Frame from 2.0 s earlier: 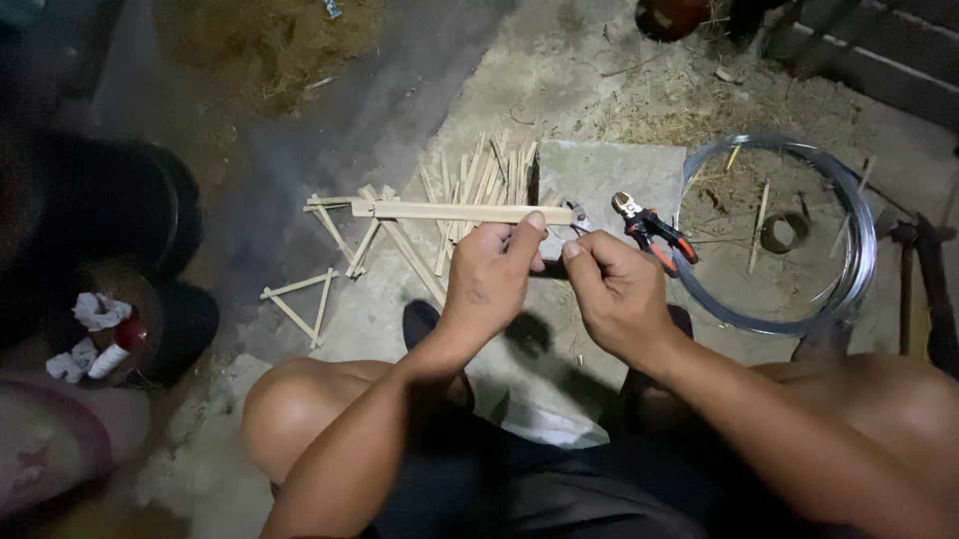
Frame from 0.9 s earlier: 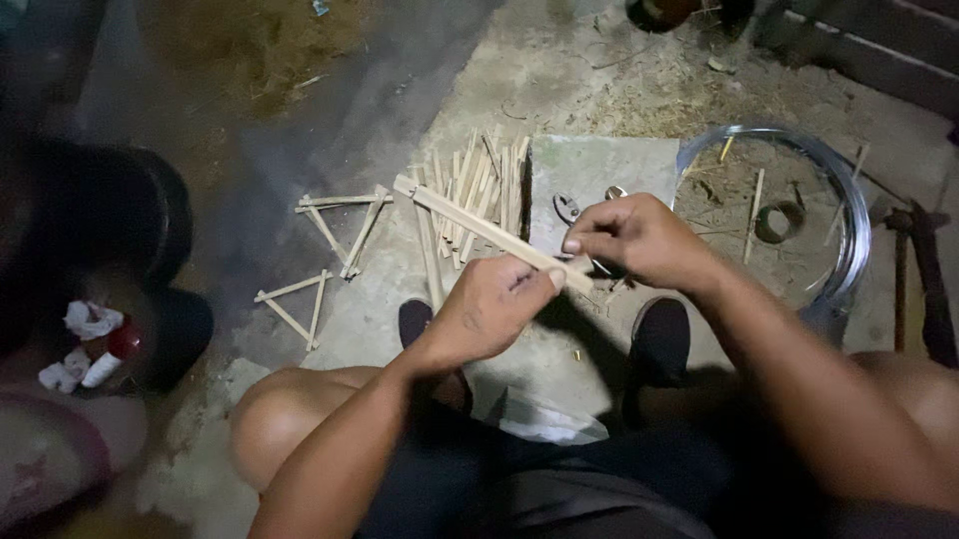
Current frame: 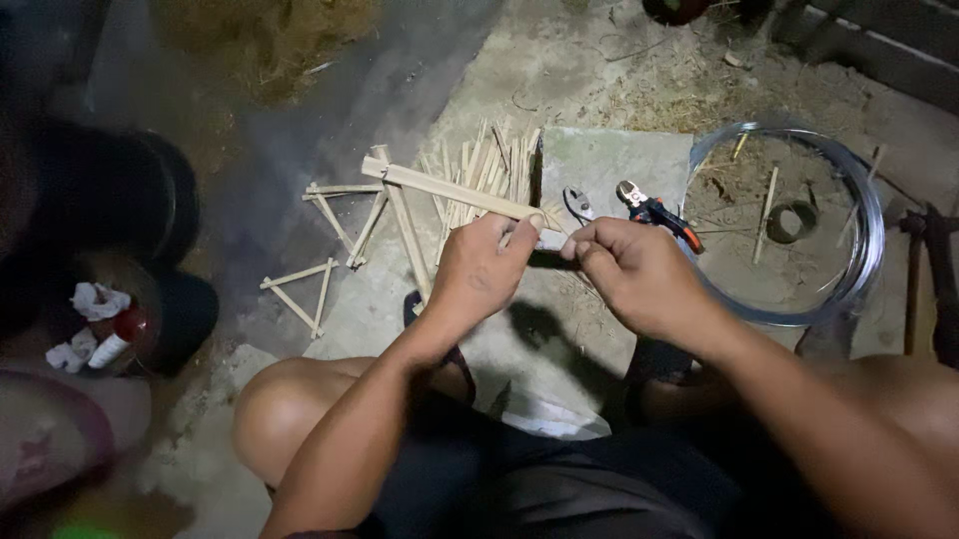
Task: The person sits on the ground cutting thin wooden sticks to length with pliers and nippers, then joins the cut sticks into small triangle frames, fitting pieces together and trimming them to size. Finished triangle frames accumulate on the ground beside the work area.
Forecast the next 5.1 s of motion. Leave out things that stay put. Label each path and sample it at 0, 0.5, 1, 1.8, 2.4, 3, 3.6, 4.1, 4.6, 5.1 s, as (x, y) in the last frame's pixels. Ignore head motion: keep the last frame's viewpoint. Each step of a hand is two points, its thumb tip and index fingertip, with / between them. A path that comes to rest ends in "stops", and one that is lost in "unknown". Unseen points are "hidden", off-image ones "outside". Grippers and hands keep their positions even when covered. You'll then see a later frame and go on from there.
wooden stick triangle frame: (453, 213) (456, 211) (459, 221) (460, 249) (448, 225) (443, 222) (450, 246) (469, 257) (483, 260) (499, 259)
thin metal wire strand: (557, 240) (555, 244) (548, 260) (553, 261) (535, 237) (535, 215) (529, 218) (532, 212) (540, 210) (556, 199)
left hand: (537, 219)/(531, 223) (535, 210)/(533, 243) (525, 216)/(535, 250) (530, 293)/(528, 292) (522, 218)/(525, 244) (521, 208)/(522, 223) (512, 208)/(533, 239) (514, 213)/(533, 213) (526, 221)/(531, 205) (539, 223)/(534, 187)
right hand: (580, 253)/(572, 256) (571, 263)/(558, 268) (567, 275)/(558, 282) (584, 277)/(572, 260) (543, 268)/(545, 247) (540, 234)/(537, 209) (530, 238)/(526, 218) (535, 219)/(539, 216) (539, 215)/(545, 213) (558, 196)/(557, 208)

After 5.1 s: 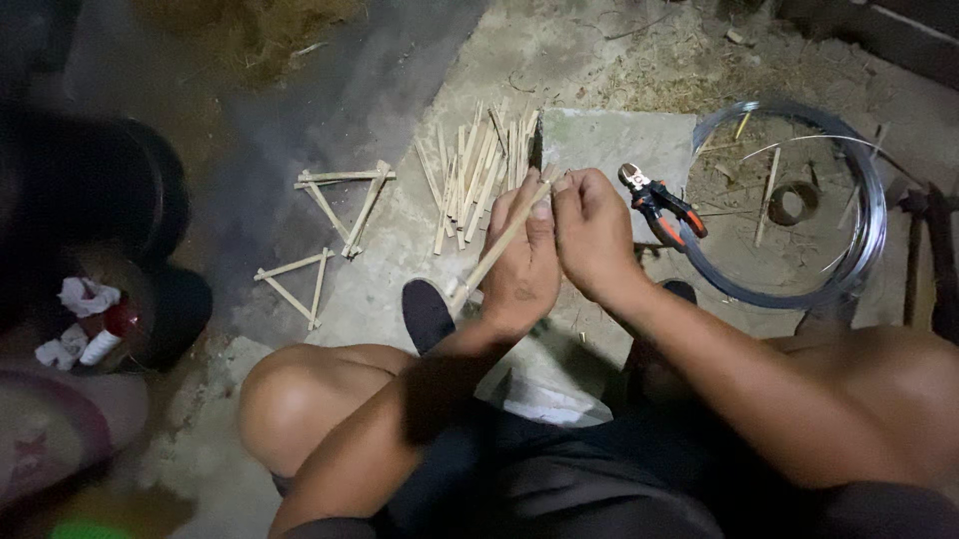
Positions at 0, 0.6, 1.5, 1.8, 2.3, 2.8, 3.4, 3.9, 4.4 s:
wooden stick triangle frame: (501, 246) (495, 237) (438, 209) (440, 211) (453, 216) (450, 224) (452, 225) (463, 226) (463, 226)
black and orange nippers: (656, 202) (656, 202) (656, 202) (656, 202) (680, 160) (547, 250) (548, 231) (542, 219) (548, 217)
thin metal wire strand: (557, 183) (577, 183) (594, 186) hidden hidden hidden hidden hidden hidden
left hand: (541, 207)/(535, 171) (546, 208)/(543, 161) (503, 169)/(523, 196) (504, 174)/(528, 203) (507, 166)/(513, 152) (500, 170)/(502, 154) (500, 177)/(526, 201) (514, 180)/(538, 207) (517, 180)/(539, 204)
right hand: (559, 180)/(558, 192) (581, 185)/(576, 191) (595, 206)/(604, 199) (671, 164)/(683, 158) (665, 149)/(662, 164) (545, 289)/(541, 260) (560, 270)/(572, 199) (563, 260)/(559, 193) (568, 258)/(567, 222)

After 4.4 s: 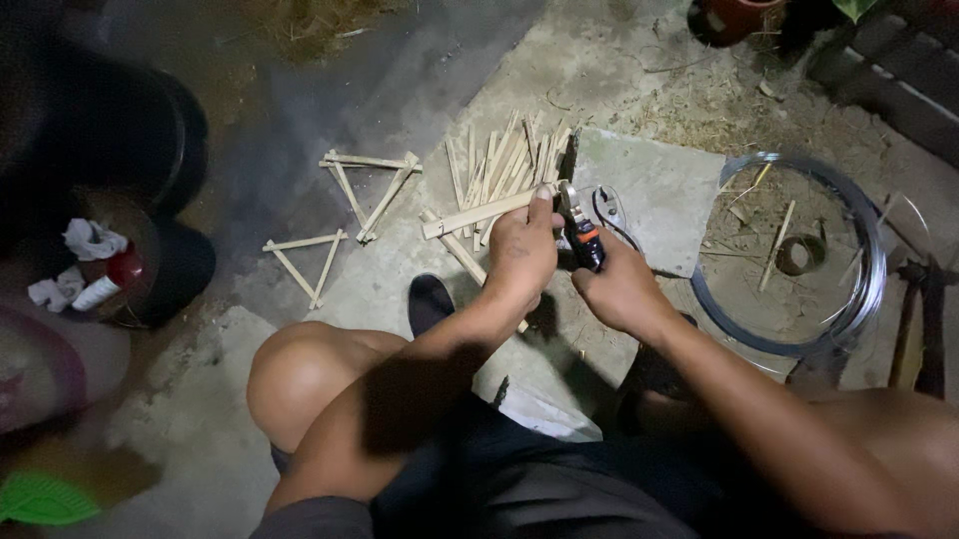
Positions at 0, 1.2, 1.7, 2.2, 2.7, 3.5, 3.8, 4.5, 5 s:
wooden stick triangle frame: (482, 229) (473, 220) (472, 225) (483, 214) (467, 200) (477, 208) (482, 212) (478, 217) (489, 217)
black and orange nippers: (580, 231) (646, 189) (676, 221) stops
grey metal pliers: (613, 217) (613, 217) (613, 217) (628, 191) (601, 207) (598, 203) (599, 208) (648, 230) (624, 240)
left hand: (543, 192)/(560, 219) (532, 186)/(552, 214) (537, 192)/(551, 194) (537, 177)/(548, 171) (542, 177)/(543, 166) (541, 187)/(539, 174) (538, 194)/(536, 173) (548, 205)/(553, 177) (554, 202)/(555, 177)
right hand: (582, 276)/(584, 240) (635, 223)/(646, 212) (605, 246)/(638, 219) (604, 217)/(609, 216) (595, 263)/(599, 204) (602, 263)/(603, 196) (609, 258)/(606, 225) (594, 275)/(588, 305) (560, 294)/(565, 302)

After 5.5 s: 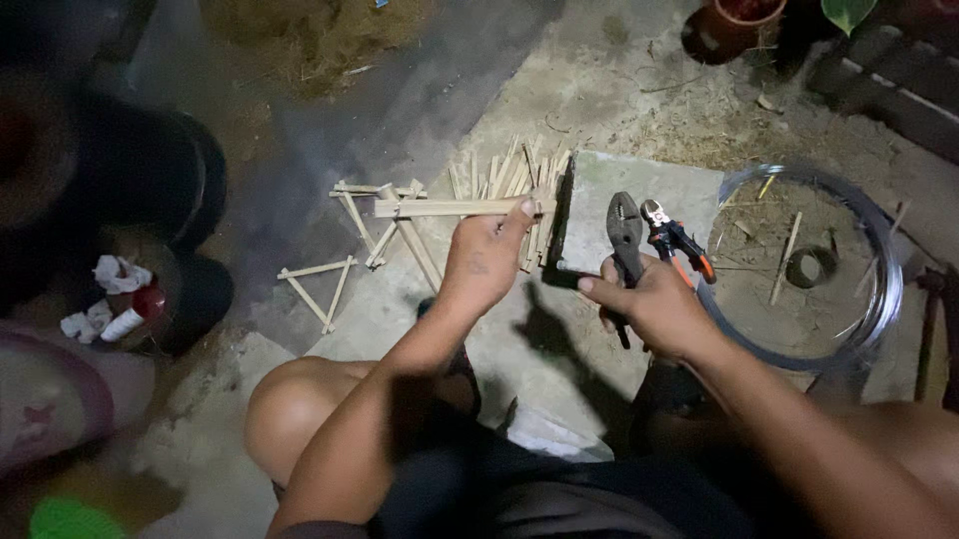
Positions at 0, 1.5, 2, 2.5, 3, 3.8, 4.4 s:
wooden stick triangle frame: (450, 222) (475, 237) (478, 236) (463, 226) (472, 230) (475, 228) (484, 247)
grey metal pliers: (625, 252) (573, 244) (576, 257) (581, 262) (584, 246) (576, 248) (588, 275)
left hand: (529, 203)/(534, 210) (536, 218)/(537, 205) (541, 222)/(542, 213) (536, 212)/(536, 204) (541, 217)/(543, 213) (540, 220)/(540, 233) (549, 235)/(551, 214)
right hand: (581, 282)/(601, 289) (610, 276)/(601, 230) (578, 284)/(590, 280) (582, 291)/(575, 282) (627, 280)/(609, 215) (620, 278)/(593, 222) (593, 299)/(564, 294)

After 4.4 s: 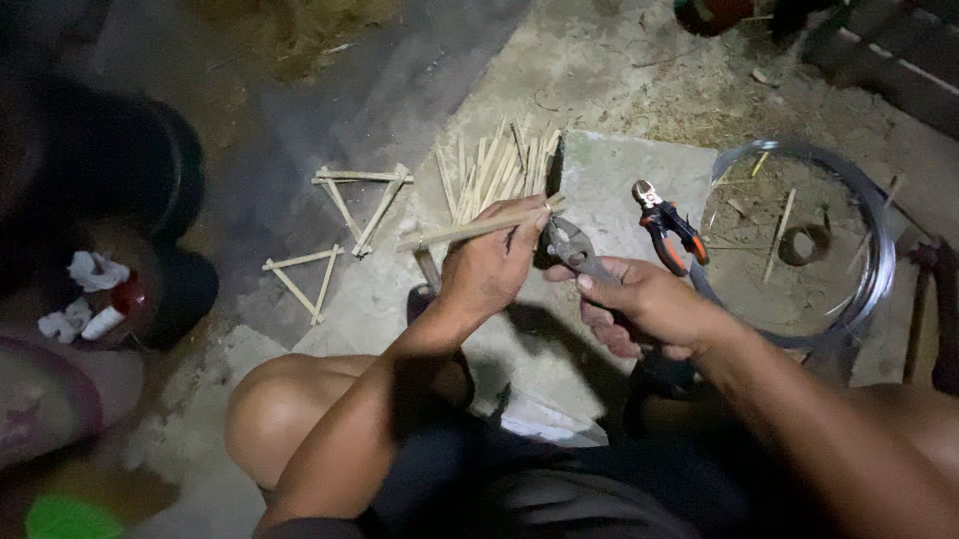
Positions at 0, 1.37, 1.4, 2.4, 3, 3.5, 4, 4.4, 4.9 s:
wooden stick triangle frame: (472, 234) (459, 226) (460, 228) (448, 225) (455, 232) (448, 232) (449, 226) (450, 225) (457, 222)
grey metal pliers: (580, 259) (570, 231) (570, 231) (582, 243) (581, 239) (569, 228) (584, 215) (610, 224) (626, 191)
left hand: (538, 219)/(540, 197) (530, 205)/(539, 212) (530, 206)/(539, 212) (518, 194)/(531, 205) (518, 194)/(543, 225) (515, 196)/(533, 221) (518, 197)/(534, 229) (521, 198)/(544, 225) (537, 201)/(556, 235)
right hand: (585, 284)/(555, 279) (612, 268)/(599, 203) (611, 268)/(599, 205) (583, 265)/(582, 271) (587, 258)/(587, 234) (581, 254)/(585, 257) (603, 255)/(597, 256) (607, 253)/(602, 239) (622, 235)/(617, 238)

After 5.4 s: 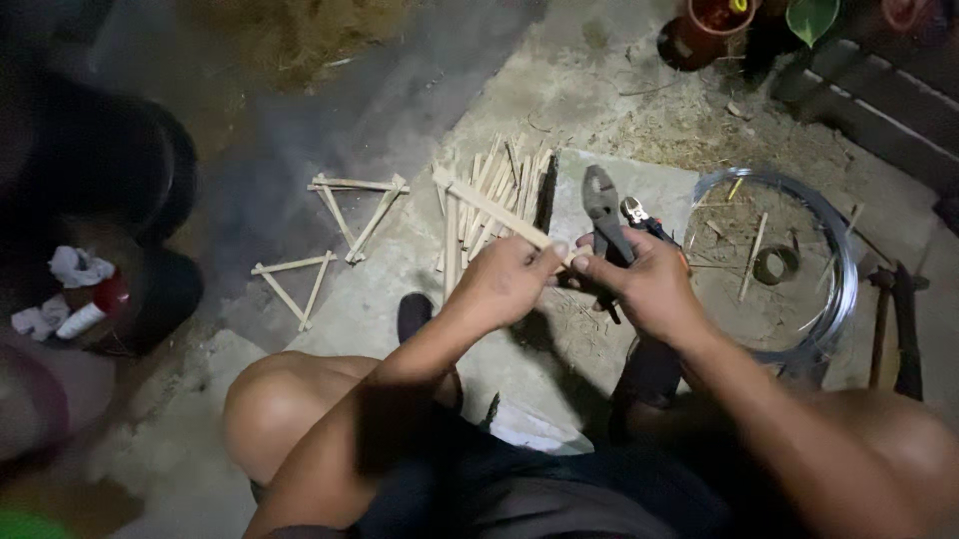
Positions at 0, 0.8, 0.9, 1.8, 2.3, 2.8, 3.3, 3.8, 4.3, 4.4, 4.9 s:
wooden stick triangle frame: (487, 228) (112, 165) (211, 224) (306, 281) (302, 273) (296, 278) stops
grey metal pliers: (607, 225) (648, 221) (647, 226) (656, 268) (643, 262) (654, 248) (643, 258) stops
left hand: (556, 246)/(550, 253) (215, 183)/(209, 165) (275, 221)/(265, 201) (342, 282)/(340, 281) (342, 275)/(337, 272) (440, 244)/(430, 241) (486, 236)/(462, 226) (473, 252)/(458, 240) (468, 257)/(458, 248) (465, 257)/(450, 252) (462, 255)/(459, 254)
right hand: (584, 259)/(586, 245) (631, 240)/(626, 242) (630, 251)/(628, 254) (650, 291)/(649, 300) (635, 281)/(637, 294) (658, 270)/(678, 263) (632, 285)/(655, 261) stops

